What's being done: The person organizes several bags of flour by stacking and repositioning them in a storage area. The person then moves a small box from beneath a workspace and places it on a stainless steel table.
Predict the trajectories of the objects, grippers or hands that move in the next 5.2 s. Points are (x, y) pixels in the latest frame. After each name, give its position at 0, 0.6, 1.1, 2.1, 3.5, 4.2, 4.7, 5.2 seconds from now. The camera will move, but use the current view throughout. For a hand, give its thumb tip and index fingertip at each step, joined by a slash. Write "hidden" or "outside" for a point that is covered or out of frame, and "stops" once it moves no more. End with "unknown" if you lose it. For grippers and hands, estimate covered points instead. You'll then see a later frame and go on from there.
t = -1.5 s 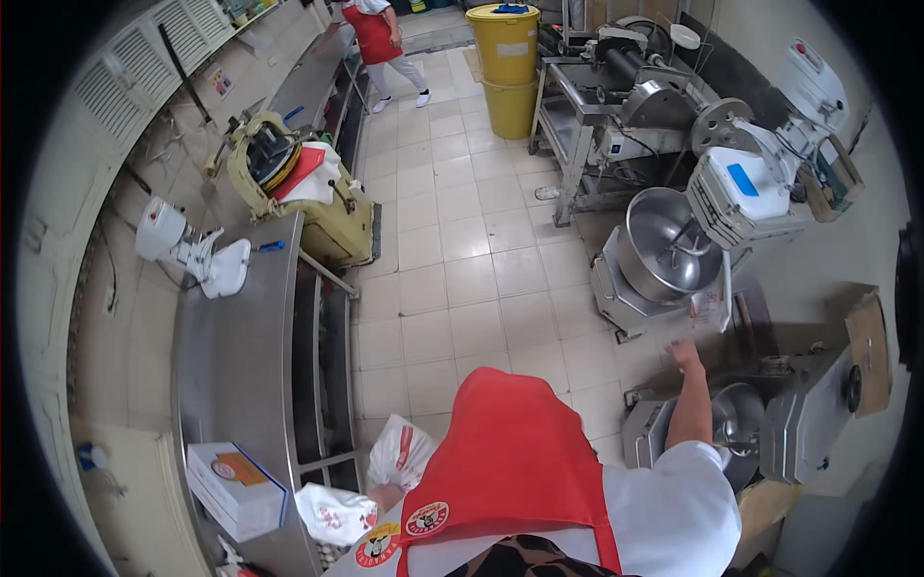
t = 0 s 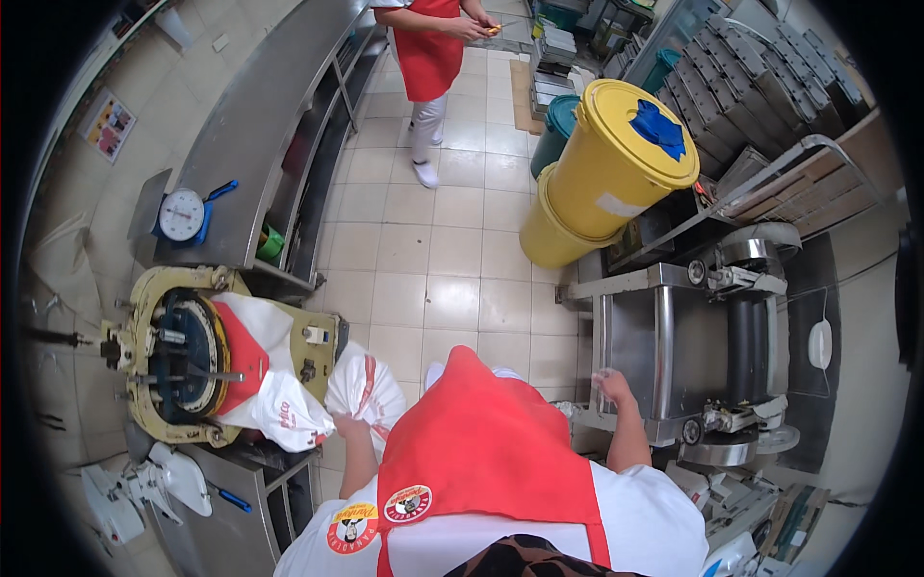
white flour sack with red print: (361, 389) (370, 281) (381, 255) (443, 128) (667, 134) stops
scissors with yellow and black handles: hidden (606, 19) (606, 19) (606, 19) hidden hidden hidden (560, 365)
left hand: (329, 409)/(344, 410) (328, 282)/(342, 284) (345, 244)/(358, 250) (426, 86)/(425, 93) (651, 92)/(658, 95) (624, 90)/(625, 89) (546, 203)/(540, 200) (585, 376)/(573, 370)
right hand: (594, 376)/(599, 374) (604, 309)/(606, 315) (585, 304)/(586, 310) (548, 314)/(550, 325) (615, 205)/(640, 234) (618, 154)/(653, 188) (524, 328)/(529, 357) (454, 478)/(457, 490)

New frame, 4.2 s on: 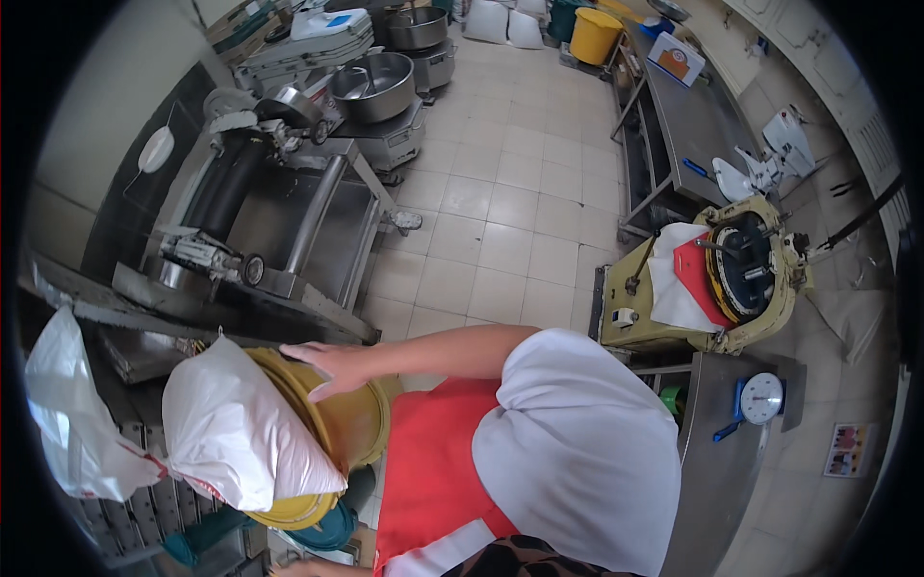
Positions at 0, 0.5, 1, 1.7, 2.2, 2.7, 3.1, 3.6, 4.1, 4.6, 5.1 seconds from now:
scissors with yellow and black handles: hidden hidden (435, 212) (640, 98) (647, 76) (663, 74) (654, 53) (654, 53) hidden hidden hidden
left hand: (263, 516)/(260, 521) (397, 396)/(400, 406) (403, 208)/(411, 219) (586, 76)/(583, 81) (487, 89)/(483, 97) (514, 54)/(507, 60) (545, 17)/(542, 21) (573, 23)/(568, 26) (558, 15)/(554, 20) (553, 13)/(548, 17) (547, 37)/(542, 37)
right hand: (317, 400)/(286, 345) (472, 237)/(466, 219) (543, 140)/(537, 137) (645, 111)/(643, 115) (652, 92)/(653, 93) (659, 95)/(662, 100) (617, 70)/(620, 74) (608, 46)/(609, 51) (576, 29)/(577, 33) (567, 19)/(568, 24) (590, 46)/(594, 50)

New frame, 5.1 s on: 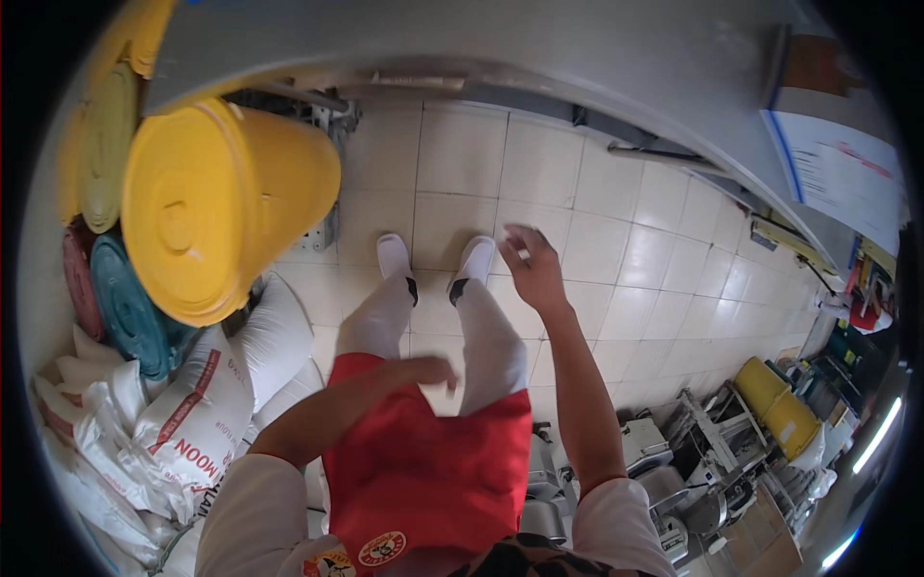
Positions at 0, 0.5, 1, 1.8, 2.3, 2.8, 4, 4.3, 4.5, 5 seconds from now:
open Sungain box with gold-wrapped blocks: (376, 68) (376, 68) (376, 68) (376, 68) (384, 26) (377, 54) (385, 124) (373, 132) (384, 154) (395, 120)
left hand: (449, 375)/(449, 382) (407, 172)/(412, 173) (395, 120)/(402, 116) (371, 96)/(382, 92) (376, 94)/(381, 90) (371, 92)/(381, 91) (349, 110)/(379, 89) (332, 122)/(360, 103) (338, 122)/(362, 100) (351, 97)/(373, 80)
right hand: (503, 249)/(510, 230) (414, 189)/(425, 161) (407, 147)/(419, 120) (409, 157)/(412, 135) (412, 69)/(410, 48) (407, 82)/(425, 81) (405, 167)/(428, 169) (416, 185)/(431, 189) (423, 199)/(430, 201) (446, 196)/(454, 196)

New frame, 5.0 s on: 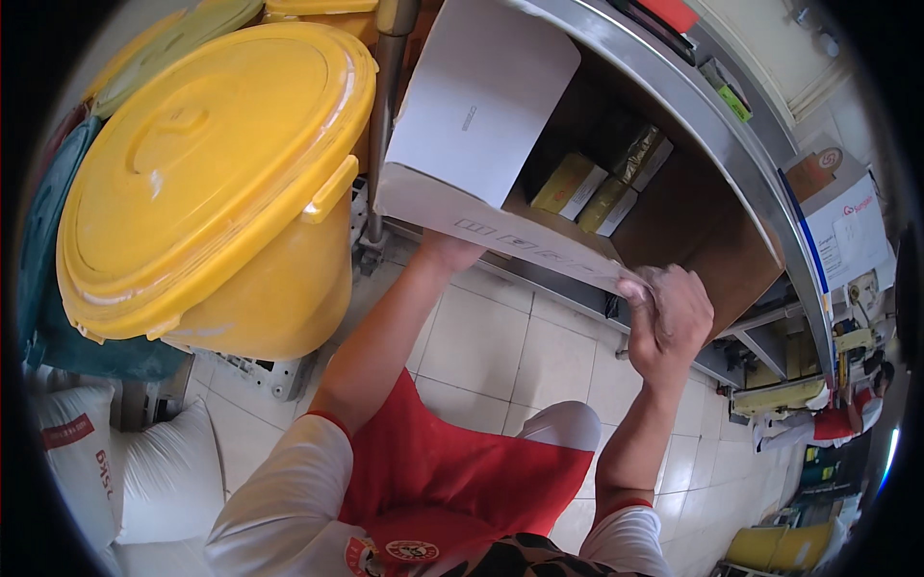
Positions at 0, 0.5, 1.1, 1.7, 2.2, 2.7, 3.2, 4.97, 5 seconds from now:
open Sungain box with gold-wrapped blocks: (570, 173) (550, 184) (530, 303) (594, 392) (627, 418) (646, 412) stops
closed white Sungain box: (840, 219) (840, 219) (840, 219) (840, 219) (840, 219) (840, 219) (840, 219) (811, 185) (811, 185)
left hand: (441, 183)/(475, 175) (411, 207)/(447, 194) (416, 343)/(460, 331) (517, 407)/(506, 423) (503, 340)/(500, 335) (587, 133)/(585, 141) (596, 134)/(600, 146) (571, 152)/(574, 147) (570, 153)/(573, 148)
right hand: (621, 284)/(635, 282) (617, 328)/(640, 322) (592, 402)/(603, 399) (645, 420)/(650, 428) (658, 454)/(662, 459) (662, 406)/(672, 400) (814, 303)/(828, 300) (877, 201)/(862, 192) (876, 201)/(862, 193)

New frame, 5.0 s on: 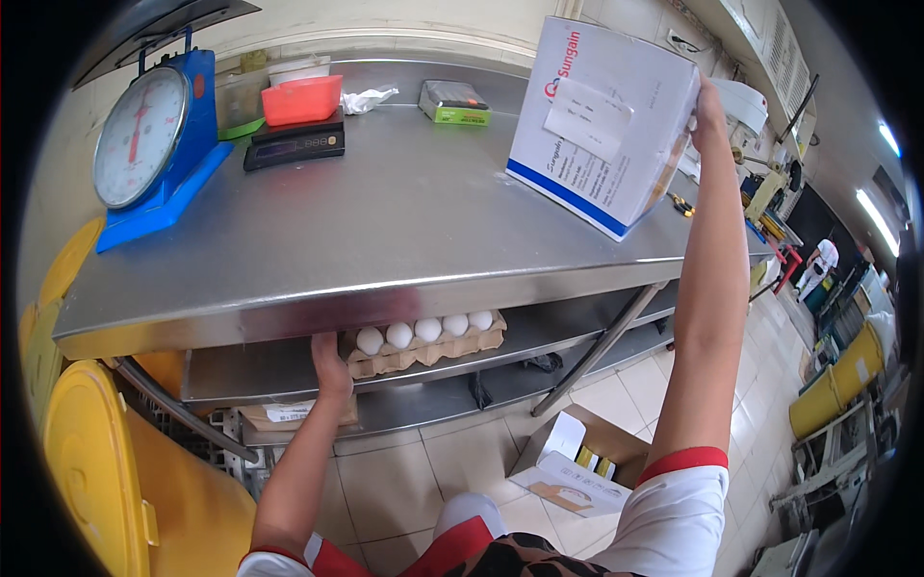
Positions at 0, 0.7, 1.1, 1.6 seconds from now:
closed white Sungain box: (603, 127) (616, 125) (591, 116) (545, 98)
left hand: (318, 328)/(328, 310) (331, 334)/(335, 319) (335, 323)/(340, 301) (421, 367)/(413, 317)
right hand: (694, 67)/(671, 75) (711, 91)/(687, 99) (710, 78)/(677, 83) (699, 58)/(666, 61)

